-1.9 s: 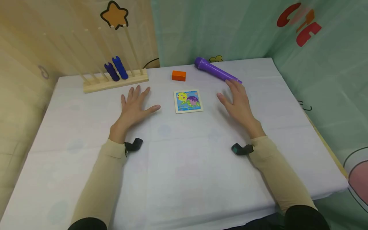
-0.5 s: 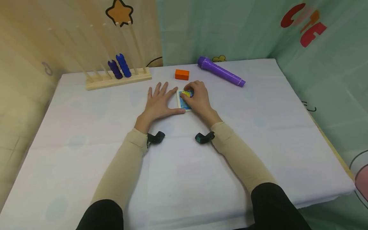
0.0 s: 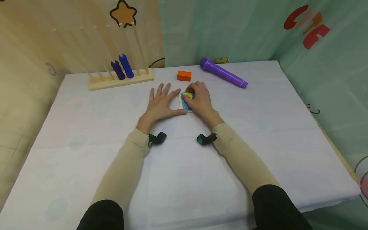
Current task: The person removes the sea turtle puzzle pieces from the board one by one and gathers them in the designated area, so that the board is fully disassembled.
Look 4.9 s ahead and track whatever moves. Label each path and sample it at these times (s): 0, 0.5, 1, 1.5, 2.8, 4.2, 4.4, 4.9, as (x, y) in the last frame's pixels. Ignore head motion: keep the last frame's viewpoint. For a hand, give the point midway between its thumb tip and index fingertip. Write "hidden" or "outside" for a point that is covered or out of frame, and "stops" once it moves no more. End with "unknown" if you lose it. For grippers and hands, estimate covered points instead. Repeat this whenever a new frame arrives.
blue corner puzzle piece with yellow turtle face: (187, 96) (187, 96) (186, 95) (186, 95) (186, 95) (210, 91) stops
right hand: (183, 93) (183, 93) (183, 93) (182, 93) (181, 93) (210, 85) (209, 86) (207, 86)

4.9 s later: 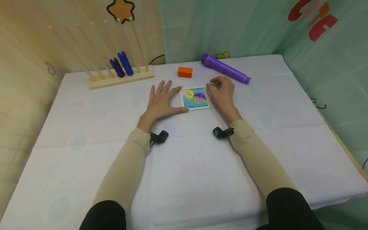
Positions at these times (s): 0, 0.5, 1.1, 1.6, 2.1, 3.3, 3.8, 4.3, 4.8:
blue and yellow edge puzzle piece: (194, 93) (194, 93) (194, 93) (194, 95) (193, 95) (193, 94) (200, 88) (219, 85) (223, 88)
right hand: (208, 83) (209, 86) (209, 85) (189, 92) (187, 92) (188, 92) (196, 84) (220, 80) (223, 83)

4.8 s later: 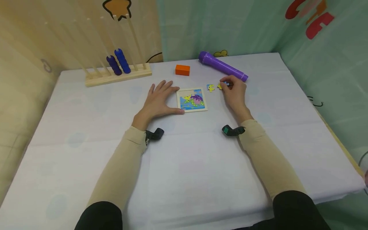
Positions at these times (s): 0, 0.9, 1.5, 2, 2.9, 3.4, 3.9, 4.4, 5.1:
right hand: (221, 81) (220, 80) (197, 89) (194, 91) (195, 90) (195, 91) (196, 91) (196, 91) (195, 87)

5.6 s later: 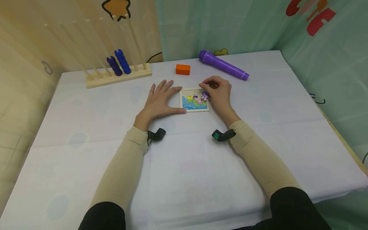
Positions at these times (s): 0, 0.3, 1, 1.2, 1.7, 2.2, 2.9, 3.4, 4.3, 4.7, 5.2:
light blue corner puzzle piece: (204, 88) (211, 85) (203, 90) (203, 90) (210, 82) (234, 81) (232, 85) stops
purple turtle shell edge puzzle piece: (205, 96) (212, 91) (204, 97) (203, 98) (203, 98) (203, 98) (203, 98) (203, 98) (203, 98) (204, 96) (230, 92)
right hand: (200, 82) (210, 77) (202, 86) (203, 88) (212, 80) (237, 80) (235, 84) (208, 92) (206, 95) (206, 94) (233, 89)

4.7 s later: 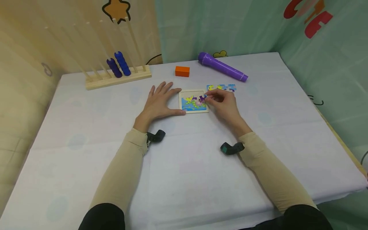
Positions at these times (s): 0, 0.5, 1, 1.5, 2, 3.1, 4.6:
purple turtle shell edge puzzle piece: (203, 98) (229, 93) (234, 97) stops
right hand: (205, 96) (232, 91) (240, 92) (228, 90) (196, 93) (194, 96) (192, 93)

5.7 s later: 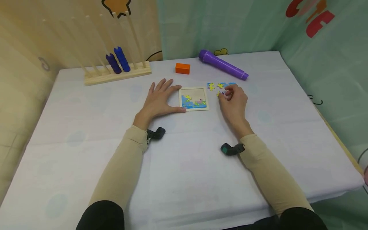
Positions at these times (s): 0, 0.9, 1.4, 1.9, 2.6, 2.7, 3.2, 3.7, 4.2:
blue puzzle piece with yellow turtle flipper: (186, 98) (186, 98) (186, 98) (186, 98) (186, 98) (186, 98) (187, 99) (187, 97) (201, 92)
right hand: (223, 91) (224, 89) (216, 94) (209, 96) (187, 97) (186, 98) (186, 98) (186, 95) (203, 88)

